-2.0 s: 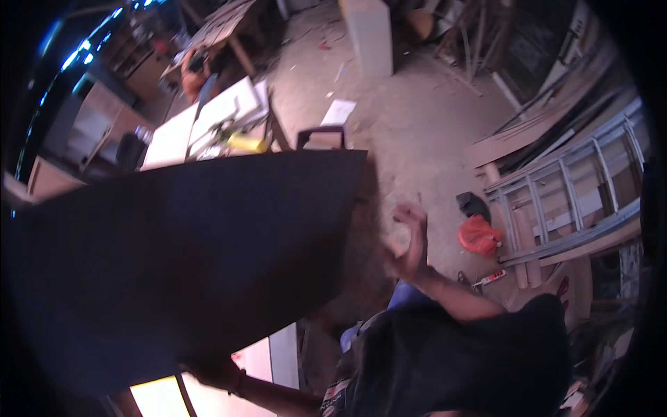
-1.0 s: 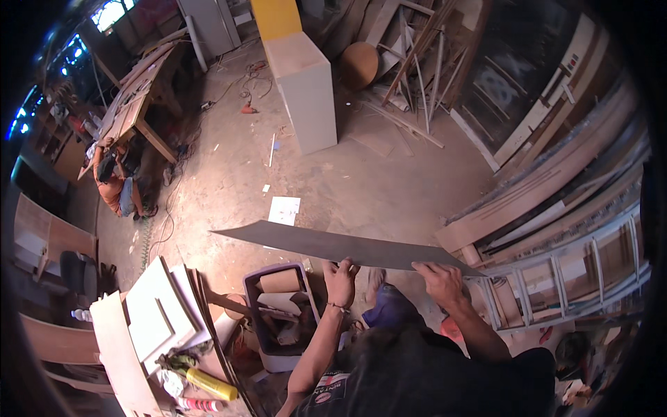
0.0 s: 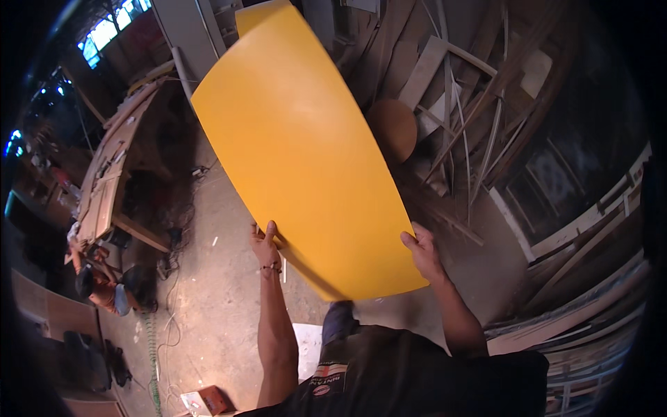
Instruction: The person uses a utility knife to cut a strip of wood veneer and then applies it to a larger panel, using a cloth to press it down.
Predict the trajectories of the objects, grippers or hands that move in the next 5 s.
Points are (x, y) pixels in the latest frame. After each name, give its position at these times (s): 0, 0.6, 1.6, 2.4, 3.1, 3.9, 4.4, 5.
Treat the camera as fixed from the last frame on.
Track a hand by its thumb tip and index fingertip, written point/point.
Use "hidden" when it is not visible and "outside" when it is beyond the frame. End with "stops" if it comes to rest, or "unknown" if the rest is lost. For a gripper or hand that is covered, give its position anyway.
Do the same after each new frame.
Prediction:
yellow laminate sheet with dark back: (304, 162) (323, 188) (315, 162) (313, 163) (319, 174) (317, 161) stops
left hand: (272, 220)/(268, 212) (291, 199)/(281, 199) (285, 174)/(277, 177) (284, 174)/(274, 176) (300, 232)/(293, 238) (296, 230)/(296, 237) (296, 233)/(295, 240) (299, 228)/(292, 234)
right hand: (401, 235)/(398, 232) (372, 200)/(375, 193) (361, 172)/(363, 168) (361, 167)/(364, 163) (381, 205)/(385, 207) (387, 205)/(387, 207) (386, 205)/(387, 208) (381, 197)/(380, 194)

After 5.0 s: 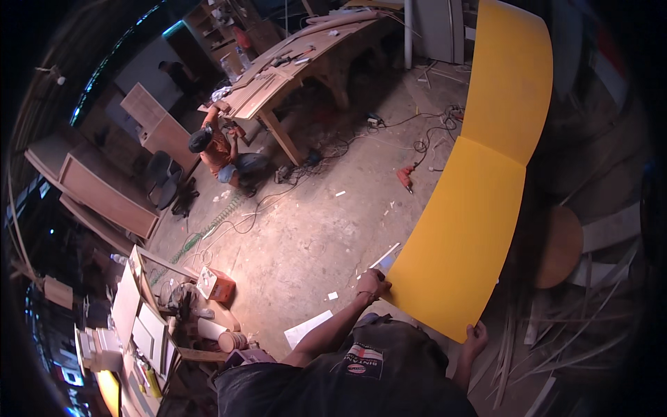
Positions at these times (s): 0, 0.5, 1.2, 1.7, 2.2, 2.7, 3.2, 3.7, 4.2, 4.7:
yellow laminate sheet with dark back: (459, 240) (460, 240) (463, 241) (462, 239) (464, 242) (459, 240) (459, 239) (459, 237) (464, 231) (463, 226)
left hand: (390, 284)/(381, 280) (388, 284)/(380, 279) (389, 283)/(382, 279) (377, 291)/(369, 290) (377, 291)/(373, 290) (381, 293)/(377, 295) (393, 291)/(381, 293) (388, 292)/(381, 291) (377, 298)/(371, 298) (376, 302)/(369, 302)
right hand: (472, 327)/(475, 322) (470, 324)/(474, 318) (471, 325)/(474, 317) (461, 339)/(467, 336) (459, 342)/(460, 342) (462, 343)/(461, 344) (470, 342)/(469, 345) (420, 293)/(431, 273) (470, 177)/(480, 165) (474, 164)/(485, 154)

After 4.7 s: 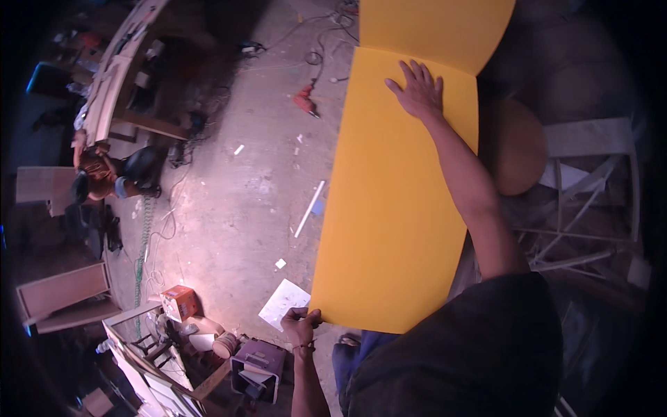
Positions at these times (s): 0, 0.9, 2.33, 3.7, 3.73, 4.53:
yellow laminate sheet with dark back: (396, 188) (392, 223) (388, 214) (407, 221) (409, 215) (420, 216)
left hand: (317, 310)/(309, 312) (327, 279)/(319, 283) (371, 293)/(368, 288) (315, 297)/(307, 295) (315, 296)/(307, 294) (310, 292)/(300, 291)
right hand: (391, 82)/(407, 63) (365, 272)/(360, 246) (398, 264)/(397, 235) (447, 242)/(447, 240) stops

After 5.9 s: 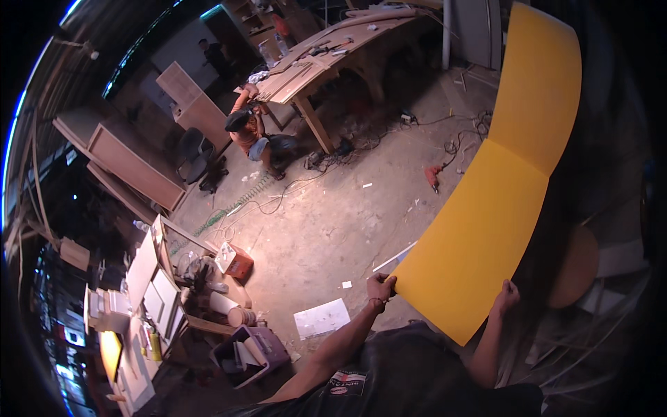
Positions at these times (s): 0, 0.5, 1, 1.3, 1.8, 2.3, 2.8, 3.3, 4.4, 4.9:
yellow laminate sheet with dark back: (477, 240) (471, 238) (474, 232) (464, 241) stops
left hand: (394, 276)/(392, 278) (399, 275)/(396, 278) (396, 276)/(393, 278) (358, 344)/(348, 342) (347, 395)/(348, 399) (303, 409)/(305, 408) outside outside outside (158, 401)/(164, 401)
right hand: (506, 280)/(506, 279) (471, 268)/(489, 255) (403, 257)/(408, 244) (350, 329)/(352, 321) (400, 336)/(411, 334) (362, 357)/(365, 351) (283, 383)/(290, 378) (216, 405)/(219, 400) (151, 388)/(146, 377) (147, 401)/(143, 388)

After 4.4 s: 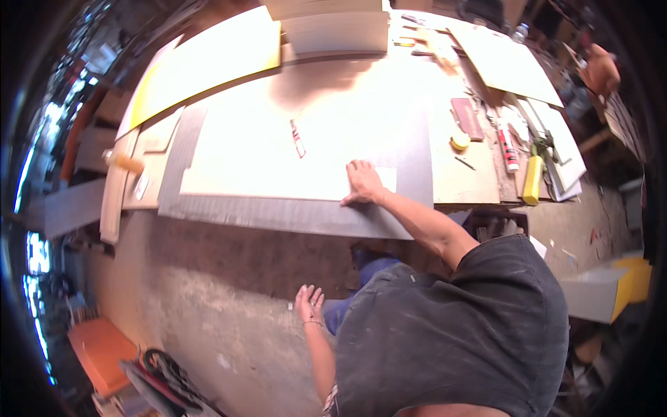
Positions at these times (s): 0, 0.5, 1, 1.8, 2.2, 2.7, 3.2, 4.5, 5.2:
long plywood strip: (283, 183) (314, 186) (477, 217) (494, 206) (531, 163) (532, 117) (525, 114) (525, 120) (525, 120)
grey U-shaped laminate sheet: (287, 215) (276, 215) (292, 197) (310, 195) (310, 195) (310, 195) (310, 195) (262, 199) (291, 189)
red utility knife: (297, 139) (297, 139) (297, 139) (297, 139) (297, 139) (297, 139) (297, 139) (303, 136) (462, 233)
left hand: (303, 287)/(304, 286) (297, 227)/(306, 228) (294, 220)/(303, 218) (312, 254)/(309, 259) (334, 232)/(328, 238) (361, 233)/(354, 238) (361, 232)/(353, 236) (228, 217)/(238, 217) (225, 205)/(231, 210)
right hand: (345, 200)/(352, 169) (373, 246)/(394, 208) (476, 352)/(522, 339) (424, 316)/(456, 326) (489, 244)/(513, 257) (519, 159)/(540, 176) (514, 155)/(535, 169) (308, 144)/(315, 139) (458, 228)/(464, 230)

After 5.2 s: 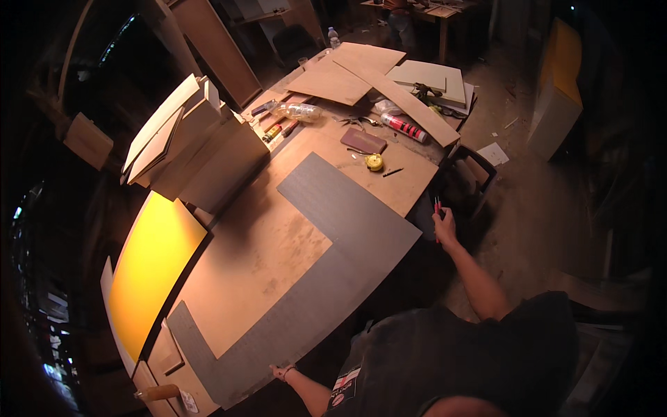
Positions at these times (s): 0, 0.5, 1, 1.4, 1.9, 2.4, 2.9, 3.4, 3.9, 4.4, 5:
grey U-shaped laminate sheet: (302, 311) (300, 305) (298, 300) (295, 298) (293, 309) (287, 320) (296, 318) (256, 337) stops
red utility knife: (439, 214) (396, 188) (405, 186) stops
left hand: (269, 364)/(276, 364) (323, 314)/(327, 307) (315, 306)/(319, 304) (312, 305)/(316, 304) (268, 349)/(279, 349) (247, 389)/(252, 392) (245, 387)/(250, 393) (238, 396)/(246, 399) (194, 396)/(185, 400) (193, 411)/(196, 412) (194, 397)/(195, 393)
right hand: (433, 214)/(437, 209) (399, 192)/(399, 182) (470, 297)/(474, 289) (465, 321)/(465, 319) (388, 241)/(393, 244) (405, 224)/(407, 226) (409, 221)/(410, 223) (404, 223)/(411, 229) (200, 390)/(199, 379) (194, 408)/(197, 395) (183, 391)/(186, 388)

